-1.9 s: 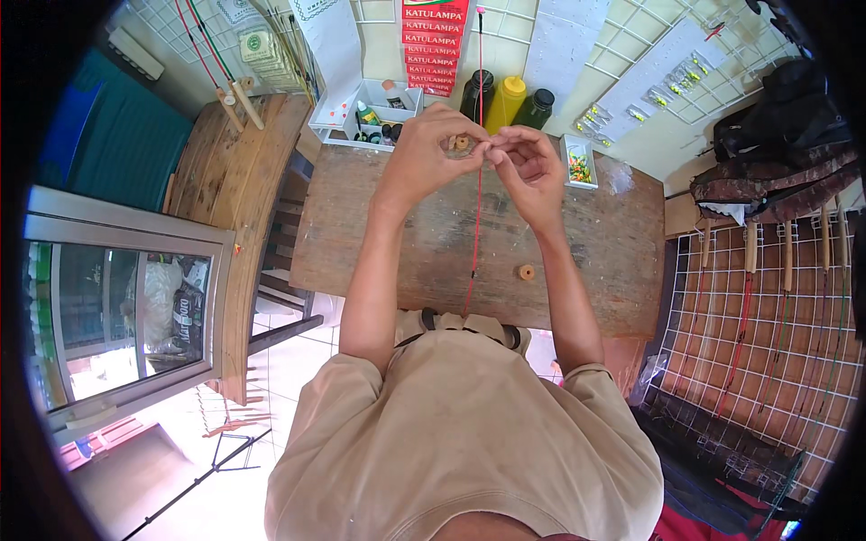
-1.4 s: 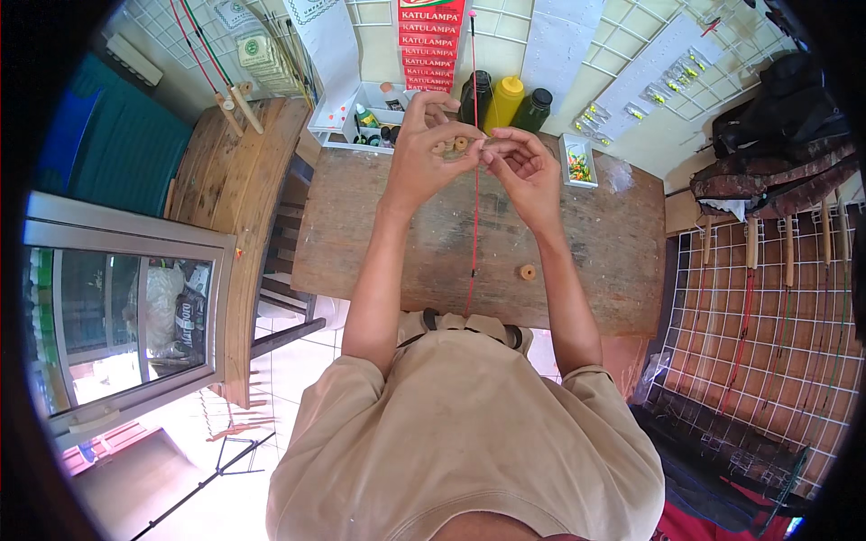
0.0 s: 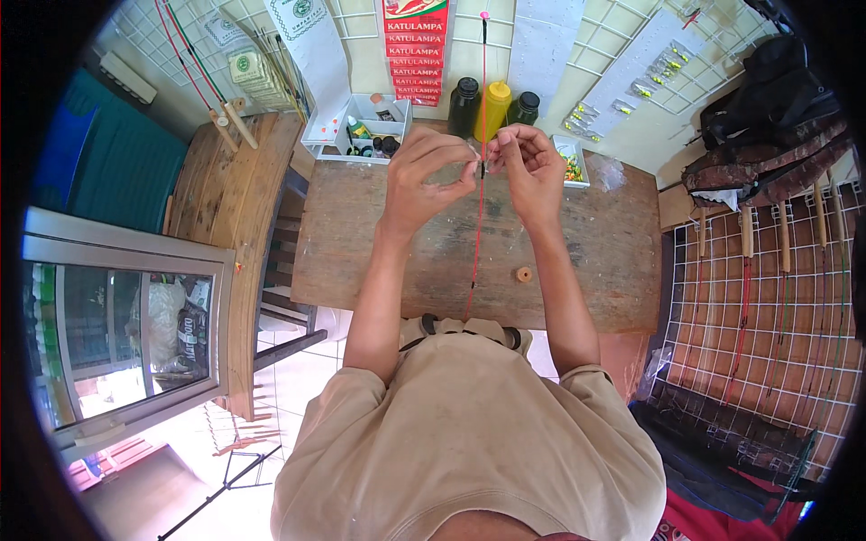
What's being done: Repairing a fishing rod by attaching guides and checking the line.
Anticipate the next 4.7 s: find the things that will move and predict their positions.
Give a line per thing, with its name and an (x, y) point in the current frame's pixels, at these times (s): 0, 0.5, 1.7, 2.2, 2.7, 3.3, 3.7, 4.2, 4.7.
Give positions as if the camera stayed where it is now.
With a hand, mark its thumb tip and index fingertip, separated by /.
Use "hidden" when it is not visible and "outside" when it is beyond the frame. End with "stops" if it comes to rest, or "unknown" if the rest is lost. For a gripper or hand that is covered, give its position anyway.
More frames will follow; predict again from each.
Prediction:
left hand: (467, 164)/(467, 156) (474, 173)/(479, 163) (480, 144)/(478, 139) (470, 140)/(467, 136) (475, 132)/(469, 133) (472, 132)/(467, 128) (479, 139)/(473, 127) (469, 132)/(459, 119) (471, 134)/(464, 109)
right hand: (501, 134)/(499, 133) (509, 132)/(505, 128) (496, 148)/(491, 135) (470, 173)/(483, 155) (479, 165)/(481, 156) (494, 162)/(493, 161) (498, 158)/(502, 155) (486, 173)/(493, 170) (492, 172)/(492, 163)

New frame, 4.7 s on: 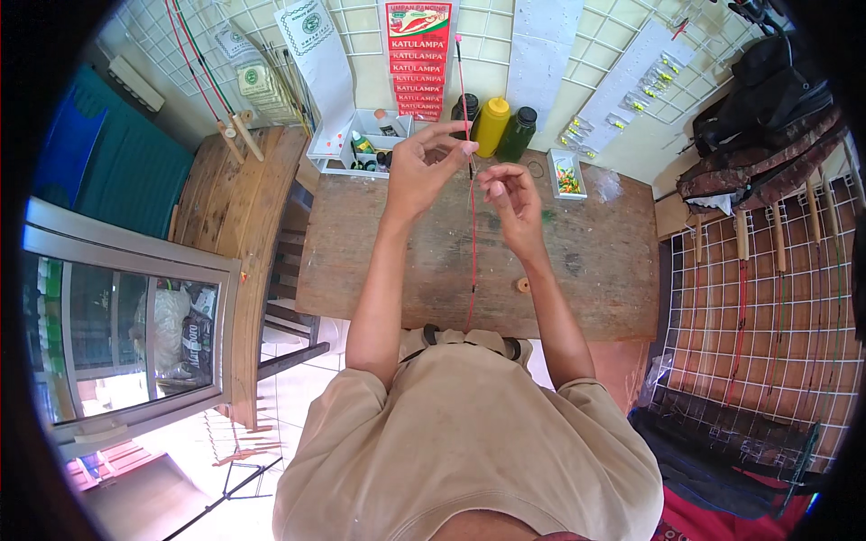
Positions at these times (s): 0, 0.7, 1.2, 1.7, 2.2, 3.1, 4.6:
red fishing rod with wooden handle: (474, 227) (466, 233) (457, 239) (449, 243) (420, 243) (432, 212) (448, 187)
left hand: (472, 148)/(465, 125) (469, 152)/(463, 134) (454, 183)/(454, 163) (444, 231)/(447, 221) (427, 232)/(428, 222) (433, 222)/(435, 192) (439, 260)/(436, 252)
right hand: (492, 185)/(492, 176) (463, 206)/(463, 202) (456, 214)/(453, 208) (450, 210)/(451, 200) (423, 217)/(422, 202) (427, 211)/(426, 200) (434, 229)/(435, 221)

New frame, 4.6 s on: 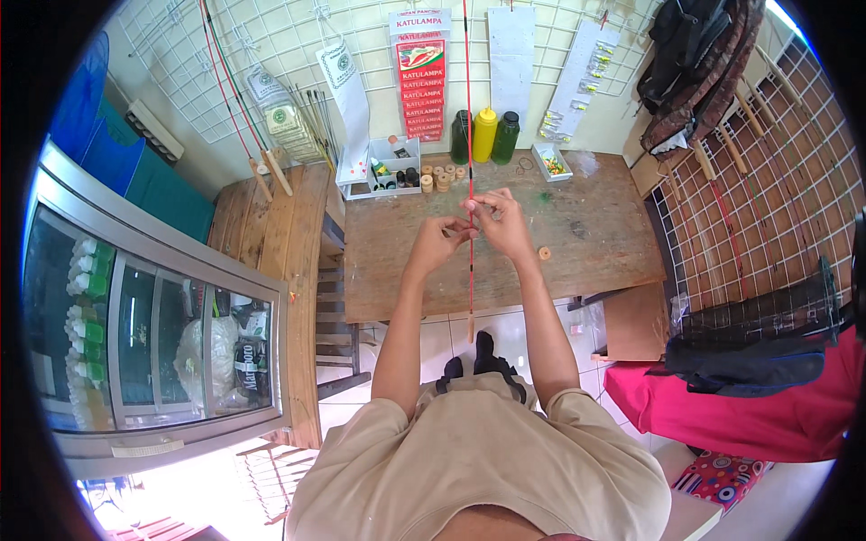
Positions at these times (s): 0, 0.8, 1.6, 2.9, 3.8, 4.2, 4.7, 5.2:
red fishing rod with wooden handle: (471, 176) (463, 163) (430, 90) (393, 173) (422, 207) (428, 206) (435, 201) (450, 201)
small wooden line spool: (544, 253) (544, 253) (544, 253) (544, 253) (544, 253) (544, 253) (549, 216) (560, 192)
left hand: (476, 237)/(470, 233) (469, 189)/(462, 181) (458, 127)/(444, 122) (470, 199)/(469, 193) (472, 223)/(471, 221) (470, 220)/(469, 217) (484, 219)/(481, 208) (546, 204)/(539, 196)
right hand: (469, 208)/(467, 203) (468, 237)/(469, 225) (478, 184)/(475, 176) (486, 202)/(481, 194) (514, 227)/(509, 208) (526, 271)/(531, 250) (541, 234)/(540, 222) (548, 219)/(547, 199)

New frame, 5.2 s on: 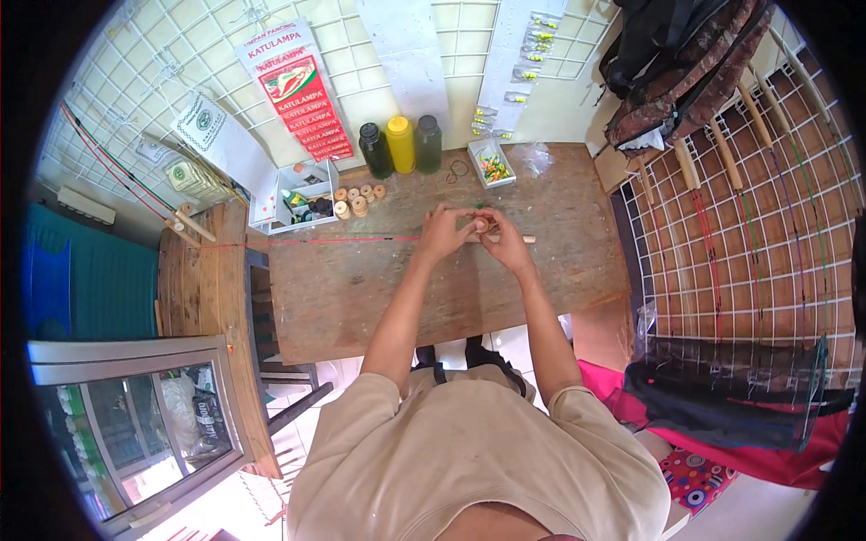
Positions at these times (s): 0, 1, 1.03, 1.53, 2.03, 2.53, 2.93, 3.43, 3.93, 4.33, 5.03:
small wooden line spool: (480, 225) (466, 190) (464, 189) (442, 197) (444, 193) (438, 180) (453, 191) (462, 196) (447, 169) (464, 188) (448, 178)
left hand: (476, 225)/(470, 213) (466, 194)/(460, 182) (464, 193)/(458, 181) (447, 206)/(441, 188) (445, 202)/(441, 180) (440, 188)/(434, 172) (455, 200)/(458, 185) (461, 203)/(460, 186) (446, 172)/(436, 164) (463, 194)/(457, 177) (447, 181)/(440, 172)
right hand: (482, 239)/(479, 216) (508, 198)/(503, 200) (509, 198)/(504, 200) (488, 198)/(484, 194) (476, 178)/(476, 177) (480, 169)/(476, 170) (485, 164)/(485, 163) (481, 167)/(481, 162) (467, 199)/(463, 193) (477, 188)/(475, 179) (465, 203)/(463, 197)

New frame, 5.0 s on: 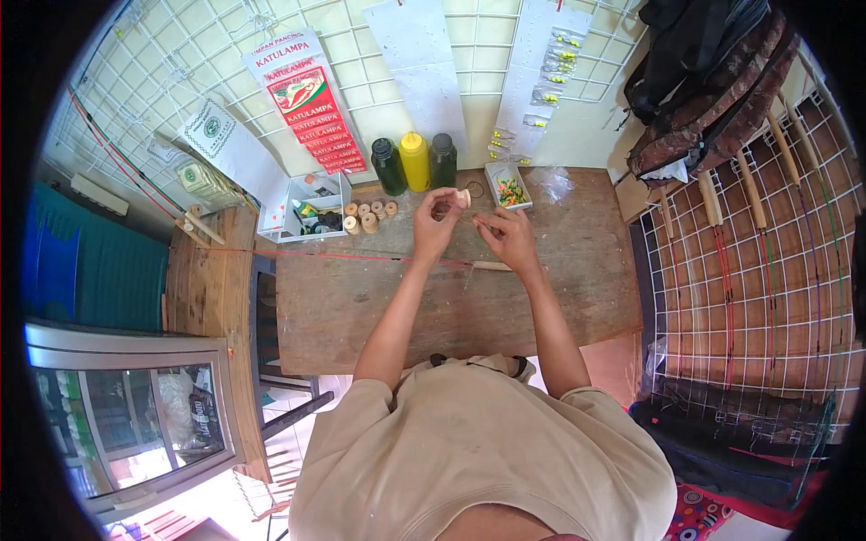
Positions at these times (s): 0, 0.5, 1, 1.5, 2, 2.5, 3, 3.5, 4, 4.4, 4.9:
small wooden line spool: (463, 199) (475, 215) (463, 211) (461, 215) (456, 205) (457, 218) (455, 206) (457, 207) stops
left hand: (461, 201)/(455, 192) (471, 218)/(473, 205) (459, 213)/(454, 203) (459, 215)/(460, 206) (454, 207)/(447, 196) (456, 221)/(453, 204) (442, 205)/(453, 195) (453, 211)/(451, 196) (457, 214)/(458, 200) (455, 206)/(453, 198) (454, 214)/(449, 204)
right hand: (479, 226)/(477, 219) (489, 212)/(489, 205) (476, 219)/(476, 213) (476, 214)/(477, 208) (466, 220)/(467, 214) (478, 205)/(477, 201) (478, 216)/(479, 212) (471, 220)/(469, 213) (475, 214)/(470, 205) (468, 217)/(468, 206) (461, 220)/(460, 200)

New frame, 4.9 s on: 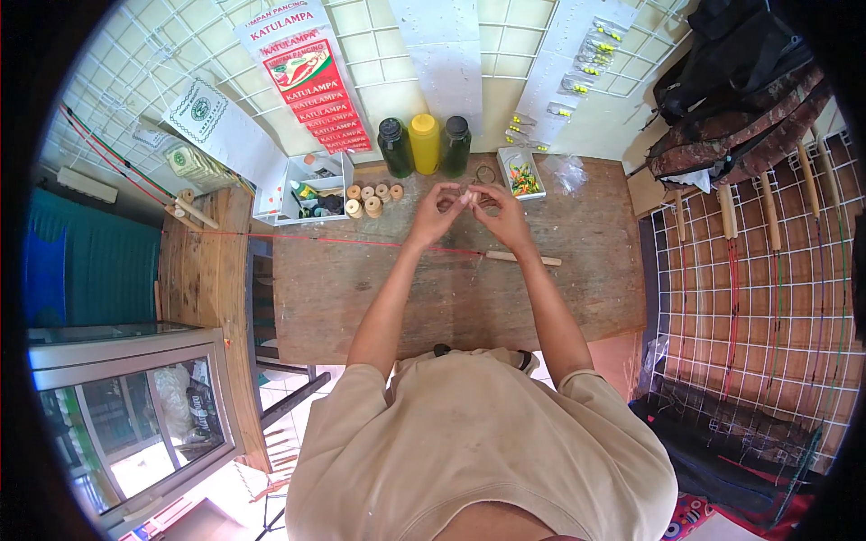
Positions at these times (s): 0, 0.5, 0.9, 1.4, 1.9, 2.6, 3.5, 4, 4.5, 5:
small wooden line spool: (471, 197) (467, 227) (470, 237) (474, 250) (474, 253) (525, 190) (537, 168) (507, 172) (490, 177) (476, 174)
left hand: (465, 201)/(459, 189) (440, 256)/(446, 238) (445, 248)/(450, 238) (448, 241)/(452, 228) (448, 240)/(449, 213) (449, 238)/(448, 221) (457, 226)/(458, 212) (492, 186)/(501, 156) (482, 192)/(489, 165) (473, 189)/(473, 164)
right hand: (472, 208)/(472, 186) (467, 235)/(467, 222) (470, 239)/(469, 228) (478, 237)/(477, 235) (475, 265)/(476, 246) (518, 198)/(530, 173) (530, 172)/(538, 153) (501, 187)/(505, 152) (491, 191)/(504, 152) (492, 186)/(489, 172)

